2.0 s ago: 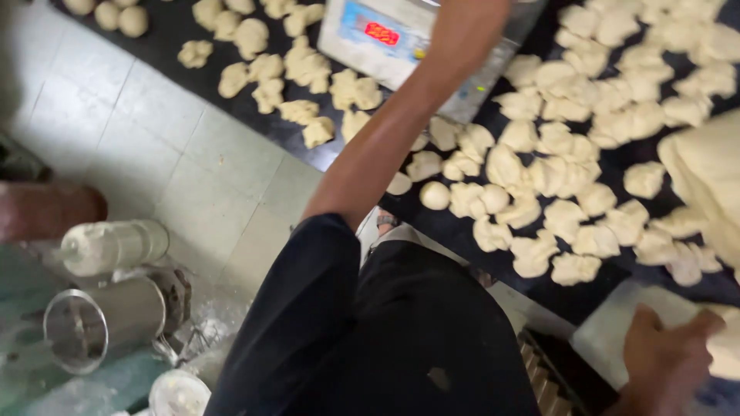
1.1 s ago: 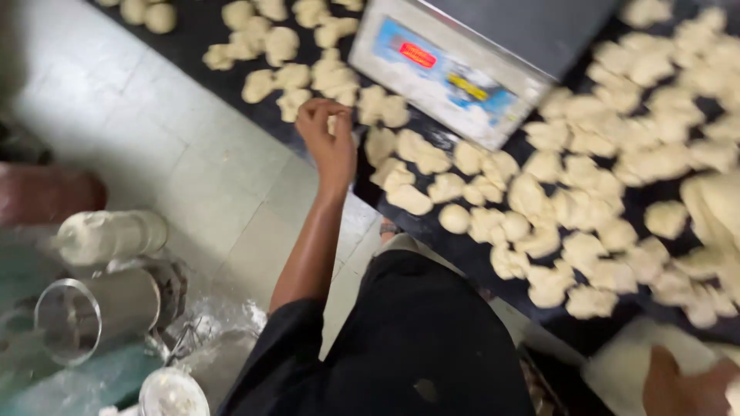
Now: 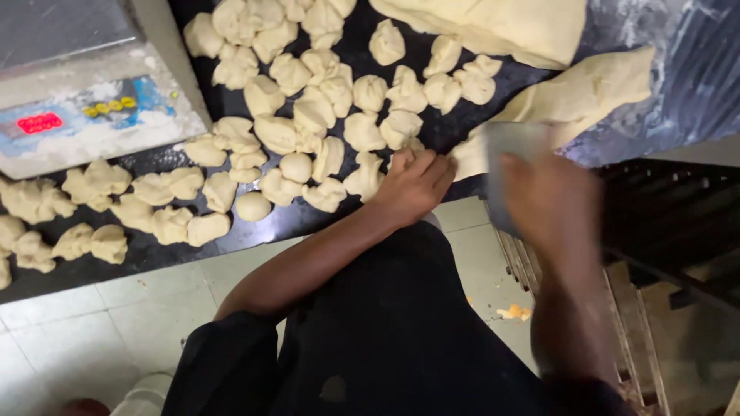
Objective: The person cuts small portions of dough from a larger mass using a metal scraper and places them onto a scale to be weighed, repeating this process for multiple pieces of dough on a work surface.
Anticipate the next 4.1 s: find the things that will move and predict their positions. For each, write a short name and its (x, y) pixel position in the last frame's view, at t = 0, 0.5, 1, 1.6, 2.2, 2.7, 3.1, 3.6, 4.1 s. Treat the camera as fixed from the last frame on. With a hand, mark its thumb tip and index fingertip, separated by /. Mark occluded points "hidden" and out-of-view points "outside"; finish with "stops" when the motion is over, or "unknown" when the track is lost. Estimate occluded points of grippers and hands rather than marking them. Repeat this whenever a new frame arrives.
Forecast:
metal dough scraper: (517, 173) (506, 169) (507, 184) (536, 166) (482, 156) (495, 155) (498, 156) (542, 203) (549, 227)
long dough strip: (561, 104) (572, 107) (599, 108) (535, 91) (567, 104) (567, 104) (567, 104) (567, 104) (581, 111)
lumpy dough portion: hidden (453, 164) (295, 108) (61, 24) (129, 51) (187, 74) (236, 94) (418, 120) hidden
small dough scrap: hidden hidden hidden hidden (333, 83) (259, 86) (177, 90) hidden hidden
left hand: (442, 178)/(452, 160) (428, 183)/(436, 167) outside (439, 149)/(444, 137) (340, 113)/(318, 71) outside (232, 103)/(173, 85) (423, 147)/(419, 119) (463, 190)/(476, 171)
right hand: (505, 160)/(532, 142) (495, 148)/(527, 117) (502, 161)/(540, 136) (523, 143)/(572, 111) (467, 136)/(515, 93) (484, 133)/(529, 100) (484, 132)/(527, 99) (548, 181)/(596, 167) (546, 204)/(582, 188)

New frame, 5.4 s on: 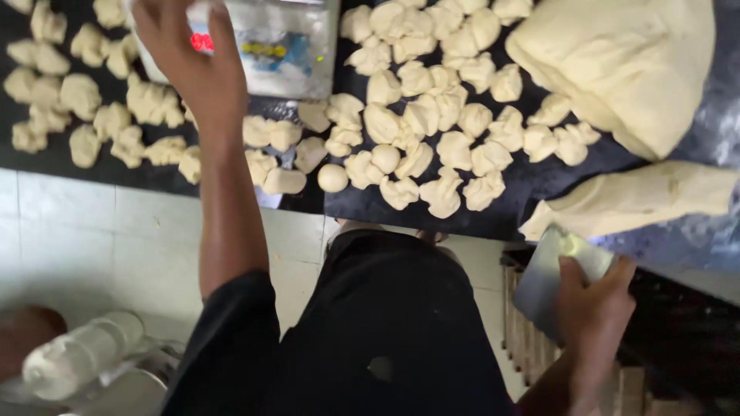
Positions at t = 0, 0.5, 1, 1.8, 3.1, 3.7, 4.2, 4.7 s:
metal dough scraper: (557, 281) (561, 304) (568, 320) (584, 311) (597, 288) (648, 297) (544, 253) (580, 315)
long dough strip: (636, 199) (636, 199) (636, 199) (636, 199) (636, 199) (655, 221) (681, 234) (681, 234)
small dough scrap: hidden hidden hidden hidden hidden hidden (465, 177) (382, 16)
right hand: (567, 260)/(616, 251) (567, 283)/(627, 275) (577, 299)/(619, 306) (594, 291)/(629, 294) (594, 260)/(635, 249) (644, 274)/(692, 271) (545, 233)/(581, 216) (588, 293)/(632, 285)

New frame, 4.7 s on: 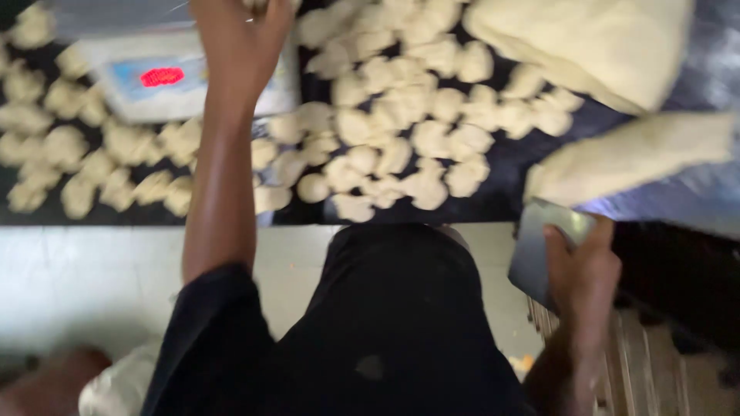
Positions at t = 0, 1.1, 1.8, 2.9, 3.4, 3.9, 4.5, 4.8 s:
metal dough scraper: (548, 252) (508, 183) (559, 228) (557, 186) (540, 172) (543, 187) (547, 208) (670, 269)
lumpy dough portion: hidden (489, 193) (482, 148) (232, 82) (69, 39) hidden hidden hidden
left hand: (288, 28)/outside (472, 200)/(478, 184) (465, 172)/(477, 162) unknown
right hand: (549, 229)/(590, 210) (506, 169)/(530, 149) (559, 203)/(593, 186) (562, 154)/(605, 138) (533, 140)/(583, 118) unknown

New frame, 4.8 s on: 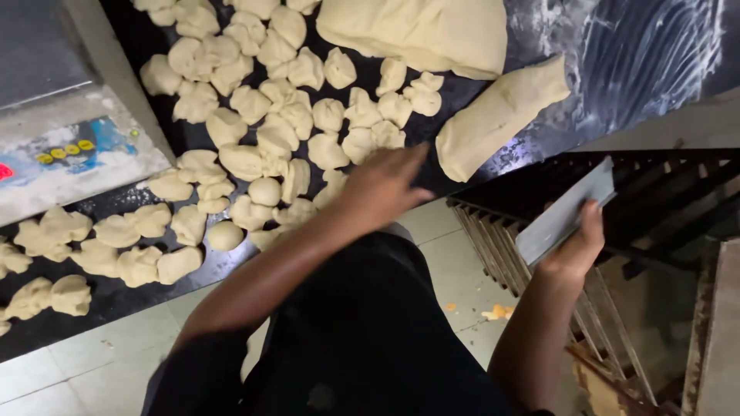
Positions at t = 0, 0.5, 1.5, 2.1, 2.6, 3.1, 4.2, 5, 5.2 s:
metal dough scraper: (564, 211) (510, 207) (459, 177) (432, 157) (472, 166) (461, 164) (488, 176) (471, 174) (457, 176)
long dough strip: (501, 116) (510, 108) (441, 91) (441, 91) (441, 91) (441, 91) (505, 102) (483, 102) (483, 102)
left hand: (419, 192)/(418, 144) (428, 178)/(439, 154) (269, 139)/(266, 134) (398, 179)/(401, 168) (135, 28)/(119, 40) unknown
right hand: (592, 203)/(579, 186) (512, 183)/(535, 171) (457, 155)/(489, 139) (426, 141)/(448, 117) (463, 145)/(496, 122) (451, 143)/(477, 119) (472, 164)/(497, 146) (460, 155)/(486, 130) (450, 156)/(482, 136)

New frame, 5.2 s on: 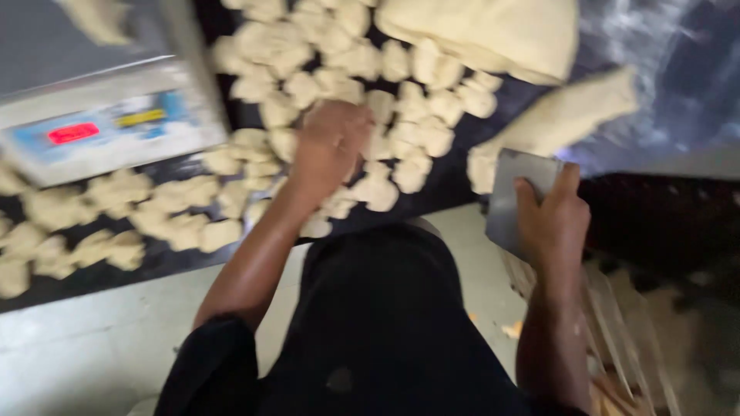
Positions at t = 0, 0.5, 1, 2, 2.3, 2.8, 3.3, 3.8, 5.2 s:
metal dough scraper: (523, 202) (491, 172) (507, 184) (528, 178) (503, 183) (603, 248) (579, 204) (523, 175) (541, 194)
long dough strip: (557, 121) (557, 121) (557, 121) (557, 121) (557, 121) (612, 133) (587, 128) (619, 130) (619, 130)
left hand: (364, 135)/(364, 130) (461, 197)/(470, 186) (223, 71)/(182, 56) (41, 189)/(40, 185) (72, 192)/(77, 184) (548, 201)/(546, 146) (496, 199)/(509, 183) (283, 80)/(251, 56) (372, 112)/(358, 73)
right hand: (521, 180)/(561, 166) (492, 161)/(520, 138) (502, 160)/(542, 144) (532, 157)/(580, 129) (499, 155)/(546, 122) (615, 221)/(656, 225) (569, 188)/(611, 172) (516, 155)/(549, 132) (545, 169)/(597, 148)

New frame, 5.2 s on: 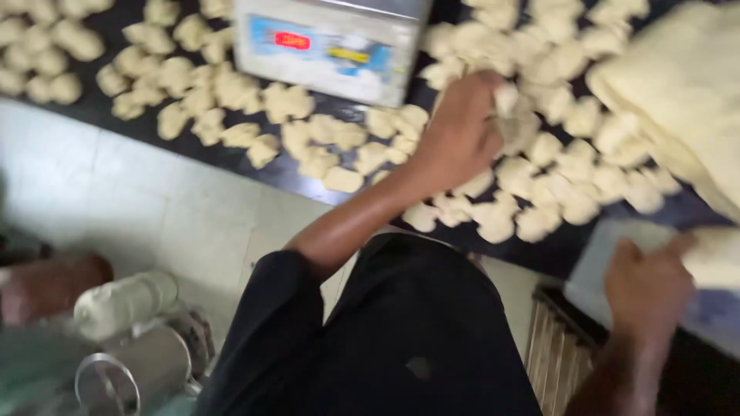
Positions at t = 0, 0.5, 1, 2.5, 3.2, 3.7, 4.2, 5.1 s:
metal dough scraper: (607, 266) (589, 246) hidden (590, 238) (596, 242) (593, 231) (597, 220) hidden
lumpy dough portion: hidden hidden hidden (562, 239) outside outside outside (75, 104)
left hand: (486, 126)/(494, 83) outside unknown
right hand: (623, 243)/(687, 243) (607, 219)/(666, 216) unknown

